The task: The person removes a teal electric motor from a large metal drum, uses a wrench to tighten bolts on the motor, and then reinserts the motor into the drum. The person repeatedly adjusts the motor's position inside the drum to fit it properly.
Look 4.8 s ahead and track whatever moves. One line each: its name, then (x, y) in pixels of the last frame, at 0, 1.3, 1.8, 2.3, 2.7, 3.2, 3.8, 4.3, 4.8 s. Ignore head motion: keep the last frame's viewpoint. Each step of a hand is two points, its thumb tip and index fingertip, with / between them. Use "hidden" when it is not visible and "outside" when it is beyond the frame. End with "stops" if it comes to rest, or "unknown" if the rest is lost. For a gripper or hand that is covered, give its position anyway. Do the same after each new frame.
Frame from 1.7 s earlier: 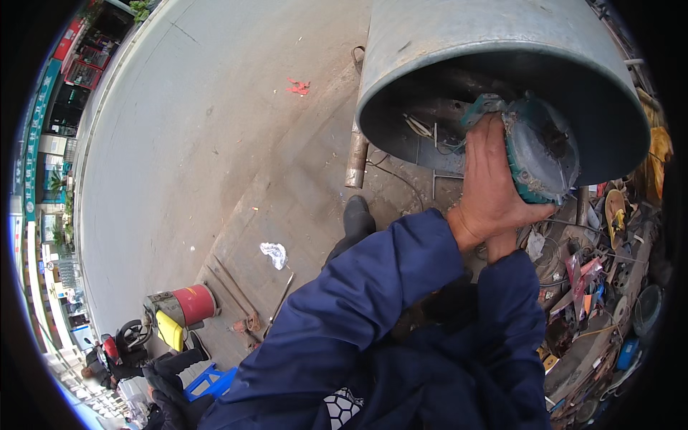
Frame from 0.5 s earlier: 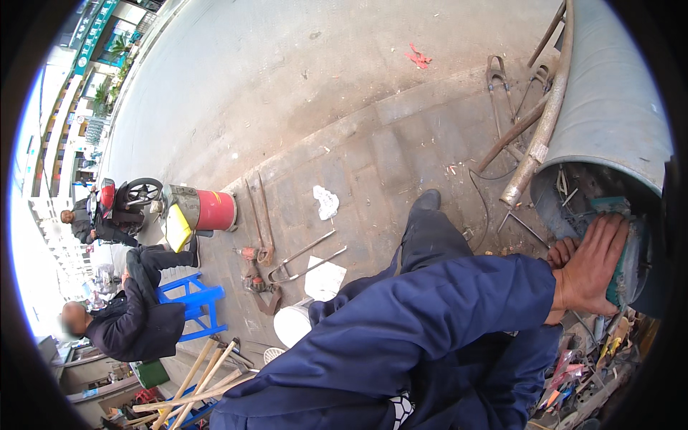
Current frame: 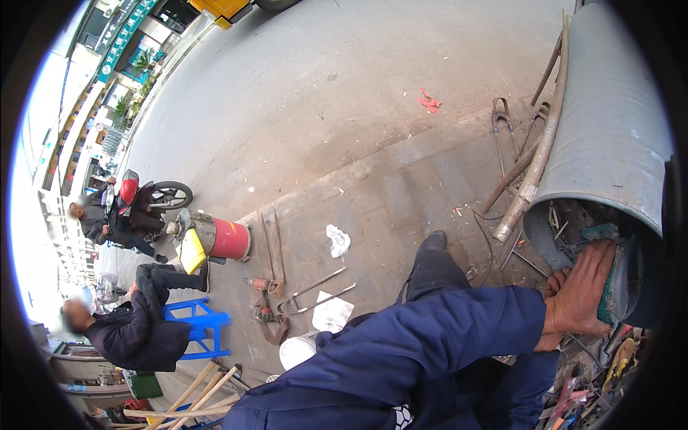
teal electric motor: (620, 274) (610, 267) (609, 268) (606, 269) (604, 270) (598, 266) stops
left hand: (598, 322)/(609, 242) (588, 315)/(599, 238) (595, 305)/(599, 233) (597, 312)/(604, 235) (598, 312)/(603, 233) (589, 311)/(598, 234) (587, 313)/(592, 230) stops
right hand: (567, 286)/(564, 279) (551, 281)/(547, 275) (556, 287)/(552, 279) (561, 290)/(557, 279) (563, 293)/(560, 281) (572, 263)/(568, 250) (572, 270)/(569, 255) (568, 290)/(566, 275) (578, 276)/(575, 259)

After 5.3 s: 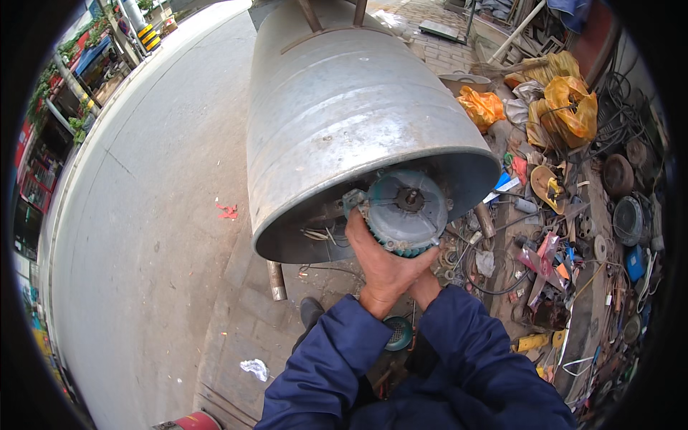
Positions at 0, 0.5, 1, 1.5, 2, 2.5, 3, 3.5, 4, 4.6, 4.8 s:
teal electric motor: (404, 211) (413, 208) (431, 209) (434, 240) (426, 244) (406, 245) (368, 265) (328, 247) (308, 232) stops
left hand: (434, 245)/(358, 207) (437, 240)/(363, 204) (451, 243)/(389, 204) (398, 273)/(389, 257) (384, 270)/(383, 243) (346, 245)/(375, 227) (305, 235)/(355, 219) (300, 242)/(337, 231) (298, 250)/(328, 234) (308, 248)/(342, 236) (304, 243)/(335, 231)
right hand: (417, 238)/(404, 229) (428, 226)/(414, 215) (448, 239)/(432, 226) (439, 241)/(426, 226) (413, 245)/(409, 232) (436, 241)/(416, 230) (435, 238)/(411, 236) (568, 315)/(563, 311) (586, 348)/(582, 346) (479, 356)/(478, 358) (471, 359)/(471, 359)

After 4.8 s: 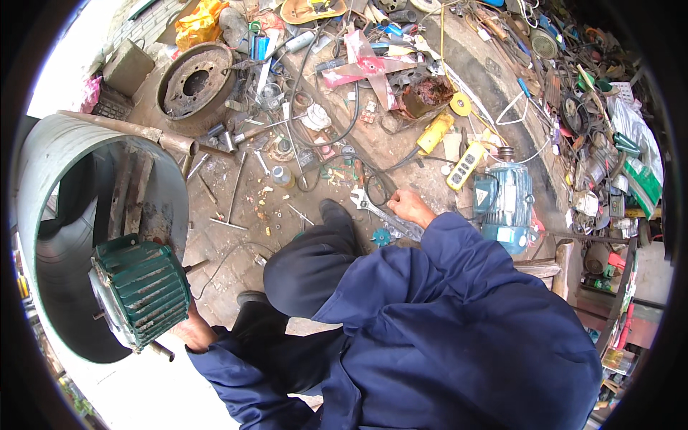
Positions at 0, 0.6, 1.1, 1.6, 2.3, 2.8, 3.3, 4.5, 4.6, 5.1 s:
teal electric motor: (142, 291) (148, 287) (150, 278) (149, 292) (147, 296) (150, 301) (171, 317) (170, 291) (173, 291) (164, 309)
left hand: (147, 303)/(151, 270) (143, 293)/(148, 260) (143, 294)/(147, 260) (141, 295)/(145, 263) (136, 289)/(140, 257) (135, 286)/(145, 250) (147, 294)/(158, 257) (141, 316)/(148, 274) (143, 319)/(149, 278) (152, 325)/(155, 287)
right hand: (390, 203)/(393, 202) (391, 204)/(394, 204) (386, 201)/(390, 201) (382, 205)/(386, 204) (382, 210)/(386, 210) (382, 214)/(386, 214) (380, 215)/(384, 216) (304, 232)/(306, 225) (323, 249)/(325, 241) (334, 258)/(335, 250)

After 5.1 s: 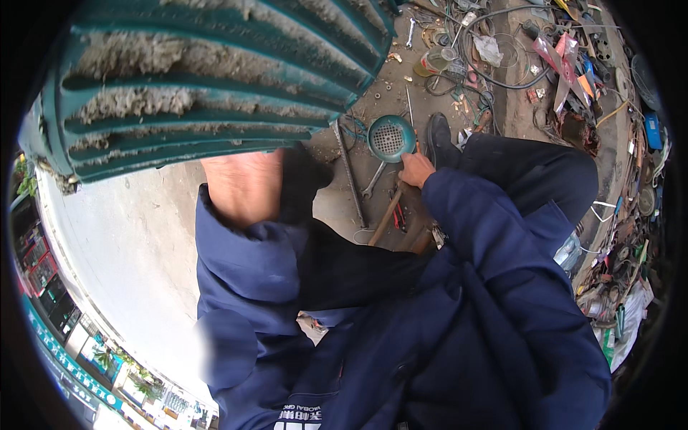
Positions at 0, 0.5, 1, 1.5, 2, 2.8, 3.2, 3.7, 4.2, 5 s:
teal electric motor: (204, 81) (223, 74) (221, 34) (193, 37) (174, 40) (218, 36) (254, 22) (298, 15) (317, 3) outside
teal plastic fan impeller: (453, 187) (453, 187) (453, 187) (453, 187) (453, 187) (453, 187) (451, 182) (604, 160) (640, 216) hidden
round teal fan cover with grille: (390, 139) (378, 112) (384, 117) stops
left hand: (157, 99)/(221, 35) (164, 86)/(223, 25) (166, 82)/(218, 24) (179, 37)/outside (211, 15)/outside (235, 14)/outside outside (213, 39)/outside (217, 21)/outside (225, 3)/outside
right hand: (402, 169)/(406, 162) (396, 134)/(400, 130) (375, 155)/(377, 147) (634, 175)/(636, 151) (568, 165)/(566, 160) (439, 192)/(445, 193) (446, 186)/(452, 188) (601, 159)/(567, 128) (635, 184)/(611, 143) unknown

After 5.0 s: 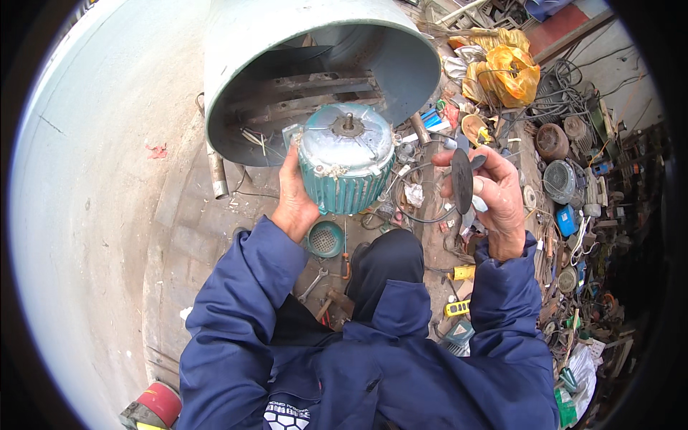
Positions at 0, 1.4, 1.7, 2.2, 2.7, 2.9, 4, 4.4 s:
teal plastic fan impeller: (462, 181) (388, 104) (390, 105) (388, 103) (383, 104) (382, 105) (366, 117) (380, 111)
left hand: (291, 138)/(326, 134) (313, 125)/(340, 127) (313, 124)/(339, 128) (311, 125)/(338, 127) (311, 124)/(335, 126) (310, 123)/(334, 126) (305, 122)/(337, 121) (310, 120)/(337, 121)
right hand: (470, 182)/(460, 168) (390, 94)/(388, 97) (394, 93)/(391, 95) (389, 97)/(387, 96) (389, 100)/(389, 102) (386, 98)/(388, 102) (375, 112)/(373, 106) (386, 107)/(383, 104)

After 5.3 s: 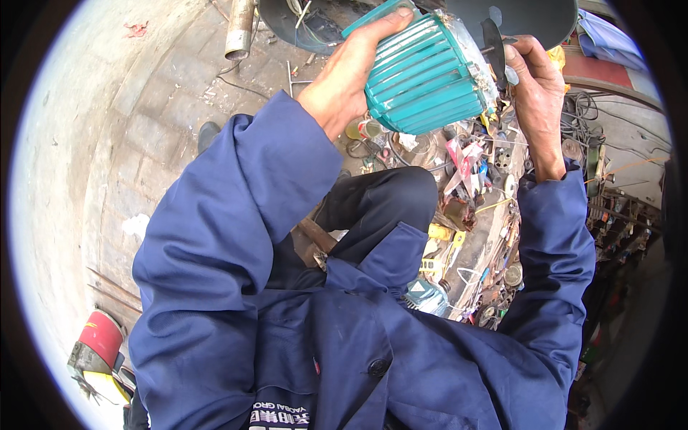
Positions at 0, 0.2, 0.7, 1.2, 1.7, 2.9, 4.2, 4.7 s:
teal electric motor: (428, 73) (427, 73) (427, 70) (426, 68) (432, 69) (431, 63) (429, 65) (324, 33)
teal plastic fan impeller: (497, 52) (494, 52) (496, 52) (495, 42) (501, 50) (501, 42) (486, 43) outside
left hand: (403, 15)/(425, 37) (404, 16)/(424, 37) (408, 14)/(427, 35) (401, 7)/(421, 27) (409, 9)/(426, 27) (400, 2)/(423, 21) outside/(414, 14) outside
right hand: (502, 49)/(500, 47) (499, 51)/(501, 52) (503, 48)/(500, 47) (501, 38)/(499, 34) (513, 52)/(509, 45) (508, 45)/(507, 39) (571, 86)/(560, 73) (374, 217)/(373, 220)

